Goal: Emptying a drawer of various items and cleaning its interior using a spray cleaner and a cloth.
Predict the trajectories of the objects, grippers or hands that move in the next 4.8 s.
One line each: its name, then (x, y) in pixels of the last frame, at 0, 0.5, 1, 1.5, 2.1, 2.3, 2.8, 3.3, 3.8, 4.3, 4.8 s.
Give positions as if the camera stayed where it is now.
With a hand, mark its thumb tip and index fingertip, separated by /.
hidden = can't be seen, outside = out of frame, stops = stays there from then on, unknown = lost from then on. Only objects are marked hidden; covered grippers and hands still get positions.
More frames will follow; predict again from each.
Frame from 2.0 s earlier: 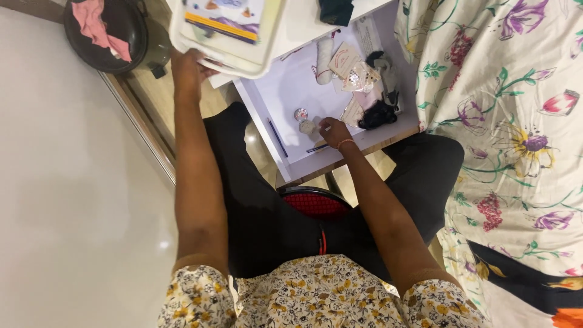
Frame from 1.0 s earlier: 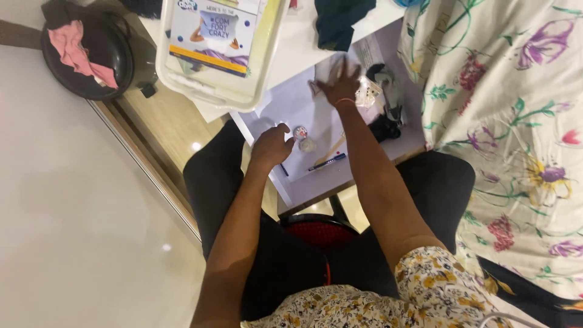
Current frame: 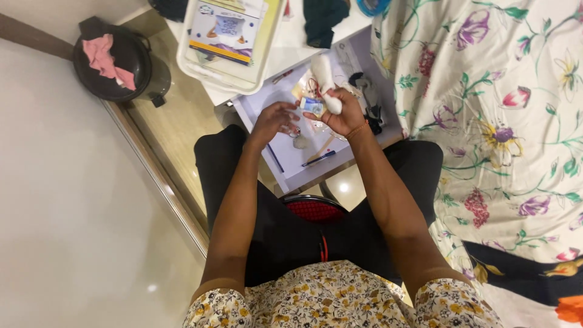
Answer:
white cotton roll: (326, 82) (262, 70) (245, 38) (231, 11) stops
beige packet with red print: (307, 87) (256, 76) (257, 40) (257, 3) stops
small blue box: (311, 106) (248, 101) (230, 108) (250, 106) (299, 132) (300, 129) stops
left hand: (289, 117)/(293, 108) (264, 102)/(253, 89) (248, 106)/(243, 99) (259, 111)/(256, 96) (291, 133)/(294, 126) (287, 133)/(289, 125) (283, 131)/(286, 123) (287, 130)/(287, 124) stops
right hand: (329, 91)/(315, 82) (276, 74)/(263, 60) (259, 40)/(256, 18) (269, 103)/(265, 95) (309, 130)/(306, 123) (310, 129)/(308, 120) (312, 126)/(310, 118) (304, 128)/(303, 120) (303, 129)/(302, 120) (303, 129)/(302, 120) (300, 129)/(297, 121)

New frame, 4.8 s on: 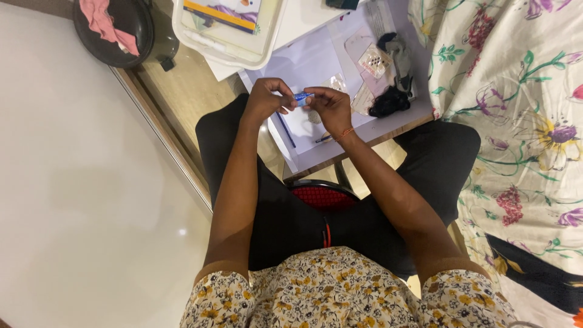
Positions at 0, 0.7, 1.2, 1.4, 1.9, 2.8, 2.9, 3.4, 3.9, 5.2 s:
small blue box: (302, 98) (232, 18) (248, 25) (233, 0) outside outside stops
black hair scrunchie: (389, 102) (389, 102) (389, 102) (389, 102) (389, 102) (389, 102) (389, 102) (389, 102) (390, 94) (345, 95)
grey sock: (398, 57) (398, 57) (398, 57) (398, 57) (398, 57) (398, 57) (398, 57) (398, 57) (367, 50) (389, 156)
pink paper slip: (367, 66) (367, 66) (367, 66) (367, 66) (367, 66) (367, 66) (367, 66) (342, 76) (332, 94) (332, 94)
clear bindi packet: (373, 61) (373, 61) (373, 61) (373, 61) (373, 61) (373, 61) (373, 61) (329, 78) (310, 105) (310, 105)
left hand: (294, 100)/(291, 96) (238, 57)/(225, 35) (248, 42)/(238, 18) (238, 15)/(225, 2) outside (313, 105)/(307, 96) (313, 107)/(309, 98) (313, 106)/(311, 97) (309, 106)/(306, 97) (325, 96)/(331, 88)
right hand: (307, 99)/(305, 90) (247, 31)/(243, 13) (338, 87)/(336, 80) (353, 87)/(349, 81) (343, 82)/(340, 76) (374, 95)/(383, 83) (376, 86)/(389, 71) (333, 82)/(341, 63) (372, 71)/(377, 43) (377, 94)/(373, 88)

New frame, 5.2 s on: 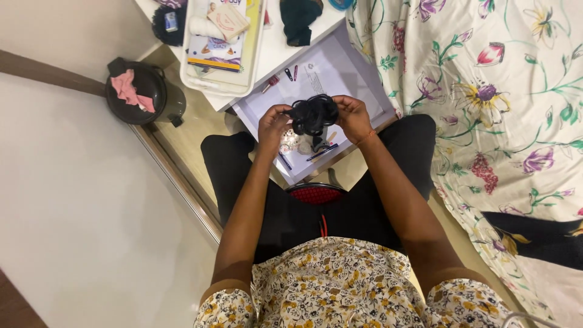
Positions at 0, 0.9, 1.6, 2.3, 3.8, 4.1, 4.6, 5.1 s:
black hair scrunchie: (312, 114) (290, 129) (305, 84) (234, 16) hidden hidden hidden hidden
dark nail clipper: (288, 74) (288, 74) hidden hidden hidden (283, 93) (302, 94) (283, 103)
left hand: (289, 116)/(292, 109) (291, 137)/(279, 128) (293, 114)/(276, 101) (252, 87)/(244, 75) (276, 119)/(270, 113) (275, 117)/(268, 113) (279, 111)/(275, 105) (280, 126)/(278, 114)
right hand: (331, 106)/(327, 101) (302, 142)/(301, 127) (322, 81)/(319, 79) outside (265, 91)/(274, 75) (288, 98)/(286, 96) (303, 91)/(305, 83) (319, 80)/(318, 70)

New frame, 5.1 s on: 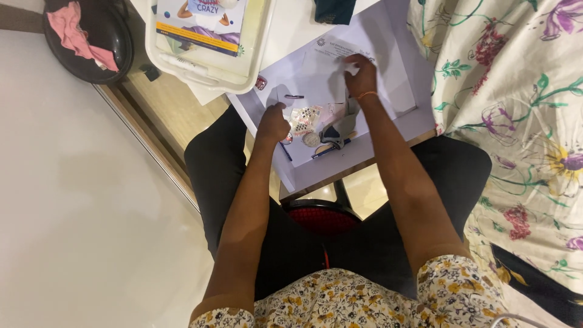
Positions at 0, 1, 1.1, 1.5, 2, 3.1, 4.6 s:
grey sock: (340, 130) (340, 130) (340, 130) (340, 130) (340, 130) hidden (343, 112)
white printed envelope: (332, 71) (360, 35) (347, 54) (325, 81) (302, 103) (337, 83) (291, 27)
left hand: (282, 121)/(283, 104) (284, 124)/(278, 112) (281, 122)/(276, 112) (282, 121)/(278, 113) (283, 123)/(278, 112) (326, 110)/(319, 86) (295, 112)/(296, 107)
right hand: (343, 73)/(346, 60) (365, 46)/(371, 33) (366, 45)/(373, 31) (342, 73)/(346, 55) (319, 113)/(326, 88) (347, 110)/(356, 87) (326, 131)/(330, 104)

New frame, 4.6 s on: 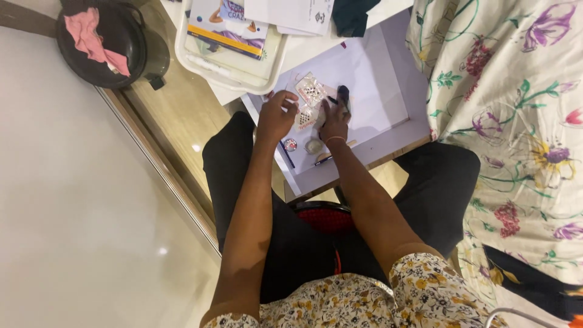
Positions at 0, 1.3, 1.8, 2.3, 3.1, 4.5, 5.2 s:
grey sock: (339, 108) (308, 116) (305, 117) (286, 116) (296, 136) (290, 133) (178, 38)
pink paper slip: (323, 94) (330, 100) (336, 97) (332, 108) (363, 86) (299, 94) (187, 14)
beige paper packet: hidden hidden (333, 127) (333, 127) (358, 109) (313, 112) (299, 133)
dark nail clipper: (332, 99) (332, 99) (332, 99) (342, 102) hidden hidden outside
left hand: (296, 105)/(296, 100) (296, 115)/(290, 103) (294, 115)/(287, 105) (273, 110)/(265, 98) (288, 124)/(282, 122) (290, 127)/(287, 122) (192, 57)/(156, 23)
right hand: (322, 127)/(326, 101) (328, 108)/(341, 97) (338, 105)/(350, 91) (340, 108)/(347, 102) (369, 86)/(374, 82) (313, 88)/(308, 80) outside

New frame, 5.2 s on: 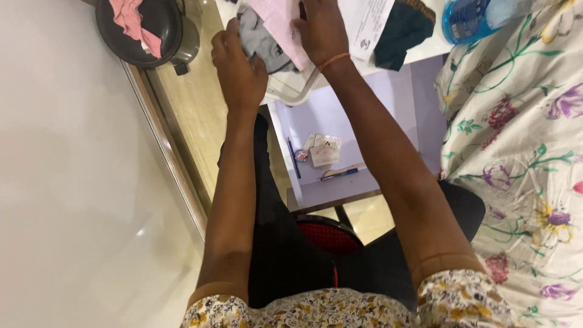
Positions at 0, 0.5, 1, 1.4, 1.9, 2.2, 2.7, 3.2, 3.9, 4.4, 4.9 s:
grey sock: (262, 44) (295, 38) stops
pink paper slip: (281, 26) (327, 37) stops
small bindi card packet: (317, 143) (317, 143) (317, 143) (317, 143) (317, 143) (317, 143) (317, 143) (317, 143) (317, 143) (317, 143) (330, 151)
beige paper packet: (325, 153) (325, 153) (332, 155) (336, 156) (342, 157) (427, 121) (363, 36) hidden hidden hidden hidden
blue capped pen: (339, 174) (339, 174) (339, 174) (339, 174) (339, 174) (339, 174) (339, 174) (339, 174) (339, 174) (328, 162) (317, 151)
thin dark blue pencil: (294, 158) (294, 158) (294, 158) (294, 158) (297, 144) hidden hidden hidden (238, 10) hidden hidden
small wooden spoon: (341, 169) (341, 169) (341, 169) (341, 169) (341, 169) (341, 169) (341, 169) (341, 169) (341, 169) (315, 169) hidden
dark nail clipper: (302, 11) hidden hidden hidden hidden hidden (330, 22) (330, 22) (330, 22) hidden hidden
left hand: (257, 60)/(237, 22) (307, 153)/(306, 145) (323, 143)/(313, 135) (311, 150)/(307, 152) (309, 158)/(307, 156) (343, 156)/(339, 149) unknown
right hand: (308, 16)/(315, 1) (338, 138)/(344, 119) (324, 162)/(329, 147) (320, 176)/(320, 159) (344, 163)/(344, 151) (419, 130)/(427, 112) (356, 22)/(362, 14) (380, 4)/(386, 7) (370, 137)/(380, 127) (323, 152)/(327, 136) (335, 150)/(328, 145)

